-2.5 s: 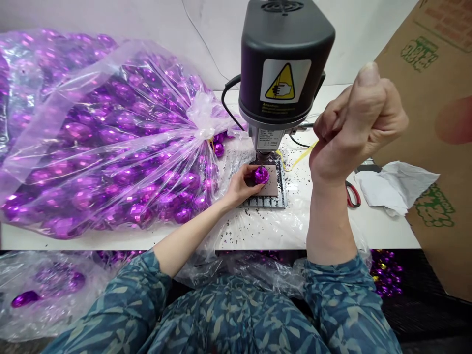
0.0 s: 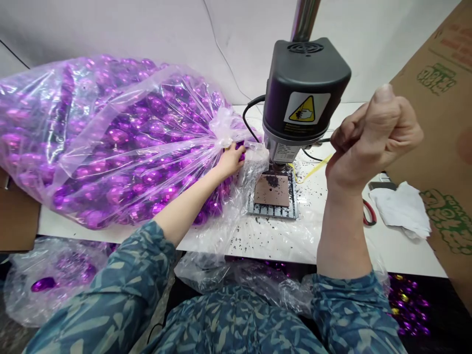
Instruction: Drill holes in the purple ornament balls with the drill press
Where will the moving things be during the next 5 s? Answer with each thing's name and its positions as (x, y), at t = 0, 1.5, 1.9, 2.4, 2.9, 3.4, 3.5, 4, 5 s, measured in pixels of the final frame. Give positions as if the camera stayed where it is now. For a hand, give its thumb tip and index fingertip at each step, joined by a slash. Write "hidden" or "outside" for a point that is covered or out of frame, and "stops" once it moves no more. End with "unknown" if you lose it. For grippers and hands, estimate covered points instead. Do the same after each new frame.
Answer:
drill press feed lever: (326, 141) (325, 144) (325, 144) (321, 148) (321, 152) (321, 152) (322, 147) (325, 140) (325, 143)
purple ornament ball: (240, 154) (272, 184) (275, 186) (274, 185) (274, 186) (274, 185) (274, 186) (260, 278) hidden
left hand: (242, 163)/(247, 157) (274, 194)/(269, 178) (278, 194)/(270, 179) (279, 195)/(270, 179) (279, 195)/(270, 180) (279, 195)/(270, 180) (279, 194)/(270, 180) (264, 284)/(273, 272) (255, 173)/(259, 172)
right hand: (391, 85)/(359, 138) (392, 102)/(356, 144) (406, 106)/(360, 147) (373, 135)/(349, 176) (345, 163)/(343, 186) (349, 161)/(340, 186) (369, 124)/(345, 168) (382, 82)/(361, 134) (387, 92)/(358, 136)

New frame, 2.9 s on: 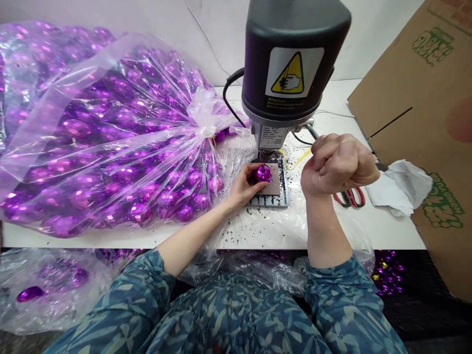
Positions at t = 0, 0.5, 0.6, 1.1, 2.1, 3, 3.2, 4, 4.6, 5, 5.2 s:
drill press feed lever: (313, 133) (313, 132) (314, 126) (317, 117) (317, 120) (319, 120) (318, 121) (320, 121) (315, 126) (313, 128) (313, 132)
purple ornament ball: (263, 174) (264, 174) (263, 174) (254, 270) hidden hidden hidden hidden hidden hidden hidden
purple ornament ball: hidden hidden hidden hidden (249, 167) (252, 173) (255, 170) (263, 174) stops
left hand: (270, 183)/(260, 167) (270, 183)/(260, 167) (270, 182)/(260, 167) (257, 272)/(267, 260) (243, 161)/(247, 160) (257, 182)/(249, 164) (258, 178)/(254, 163) (268, 182)/(260, 166) stops
right hand: (340, 143)/(336, 170) (345, 140)/(333, 170) (372, 89)/(339, 149) (392, 28)/(360, 106) (402, 37)/(356, 109) (422, 39)/(358, 112) (404, 44)/(346, 110) (431, 48)/(346, 112) (397, 89)/(341, 153) (363, 126)/(334, 163) (346, 140)/(327, 167)

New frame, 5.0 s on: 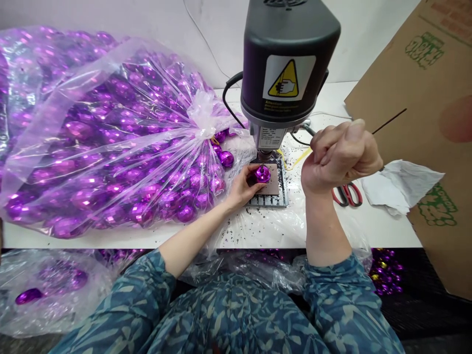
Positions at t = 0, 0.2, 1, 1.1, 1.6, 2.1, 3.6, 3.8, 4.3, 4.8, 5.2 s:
drill press feed lever: (309, 130) (309, 133) (311, 122) (313, 122) (312, 123) (314, 124) (310, 131) (309, 133) (308, 135) (313, 122) (313, 120)
purple ornament ball: (263, 175) (262, 175) (262, 232) (258, 253) hidden hidden hidden hidden hidden hidden hidden
purple ornament ball: (226, 159) (226, 159) (226, 159) (226, 159) (231, 156) (253, 170) (263, 174) (262, 175) (263, 174) (256, 206) (238, 279)
left hand: (267, 183)/(260, 168) (267, 183)/(260, 168) (262, 240)/(269, 224) (261, 246)/(270, 229) (236, 159)/(235, 151) (257, 172)/(249, 162) (267, 184)/(261, 167) (267, 184)/(261, 167) (267, 184)/(261, 167) (261, 214)/(259, 199) (230, 164)/(235, 158)
right hand: (355, 127)/(330, 163) (340, 140)/(324, 167) (383, 47)/(344, 123) (381, 52)/(342, 123) (392, 55)/(343, 124) (395, 61)/(342, 124) (359, 121)/(336, 162) (341, 137)/(333, 167) (329, 156)/(322, 171) (386, 40)/(350, 109) (386, 47)/(344, 115)

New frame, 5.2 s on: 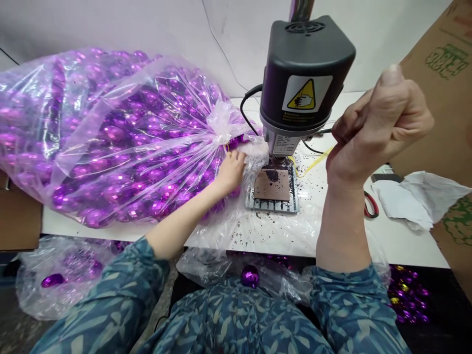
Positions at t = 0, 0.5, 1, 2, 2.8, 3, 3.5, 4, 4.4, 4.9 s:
drill press feed lever: (327, 131) (327, 133) (330, 134) (323, 137) (321, 146) (324, 136) stops
purple ornament ball: (236, 159) (260, 170) (268, 178) (273, 180) (273, 180) (273, 181) (266, 234) stops
purple ornament ball: hidden hidden hidden hidden hidden hidden hidden (245, 165) (258, 172) (270, 176)
left hand: (242, 169)/(247, 163) (262, 175)/(260, 161) (270, 184)/(270, 170) (278, 190)/(272, 172) (278, 190)/(272, 173) (276, 191)/(269, 174) (251, 190)/(255, 184) (246, 168)/(247, 157) (262, 172)/(257, 165) (272, 182)/(267, 168)
right hand: (397, 70)/(358, 127) (398, 77)/(356, 131) (426, 84)/(358, 130) (382, 123)/(349, 164) (346, 160)/(336, 180) (393, 105)/(349, 152) (393, 65)/(359, 124) (398, 74)/(357, 129) (399, 79)/(356, 131) (398, 83)/(357, 132)

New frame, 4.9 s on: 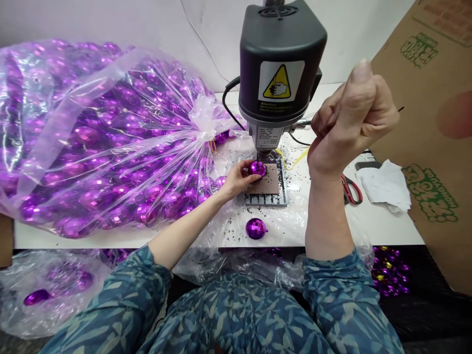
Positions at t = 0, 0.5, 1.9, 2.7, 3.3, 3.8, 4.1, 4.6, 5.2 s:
purple ornament ball: (257, 169) (261, 173) (261, 175) (255, 217) stops
purple ornament ball: (221, 183) (221, 183) (221, 183) (224, 183) (252, 170) (251, 168) (254, 168) (262, 174) (261, 172)
left hand: (261, 176)/(256, 163) (264, 184)/(260, 168) (264, 186)/(258, 170) (228, 186)/(228, 181) (250, 165)/(250, 159) (251, 168)/(248, 160) (257, 171)/(251, 160) (265, 184)/(260, 168) (268, 181)/(260, 167)
right hand: (369, 64)/(336, 119) (369, 66)/(335, 121) (353, 84)/(329, 143) (360, 61)/(336, 124) (371, 73)/(334, 125) (360, 66)/(331, 124) (363, 12)/(348, 87) (364, 29)/(344, 91) (368, 56)/(336, 127)

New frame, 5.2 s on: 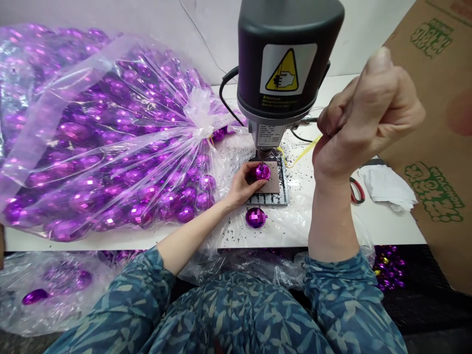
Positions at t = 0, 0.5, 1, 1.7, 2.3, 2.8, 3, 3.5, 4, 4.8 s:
drill press feed lever: (311, 120) (310, 125) (309, 129) (315, 112) (316, 111) (316, 112) (317, 114) (317, 118) (321, 118) (310, 124)
purple ornament ball: (262, 172) (262, 172) (261, 172) (254, 182) (259, 256) hidden hidden hidden hidden hidden
purple ornament ball: hidden hidden hidden hidden hidden hidden (235, 146) (248, 170) (262, 172) (262, 172)
left hand: (268, 180)/(260, 165) (268, 180)/(260, 164) (268, 180)/(260, 165) (263, 190)/(258, 175) (225, 148)/(231, 140) unknown
right hand: (402, 35)/(347, 125) (375, 106)/(342, 155) (337, 144)/(331, 165) unknown

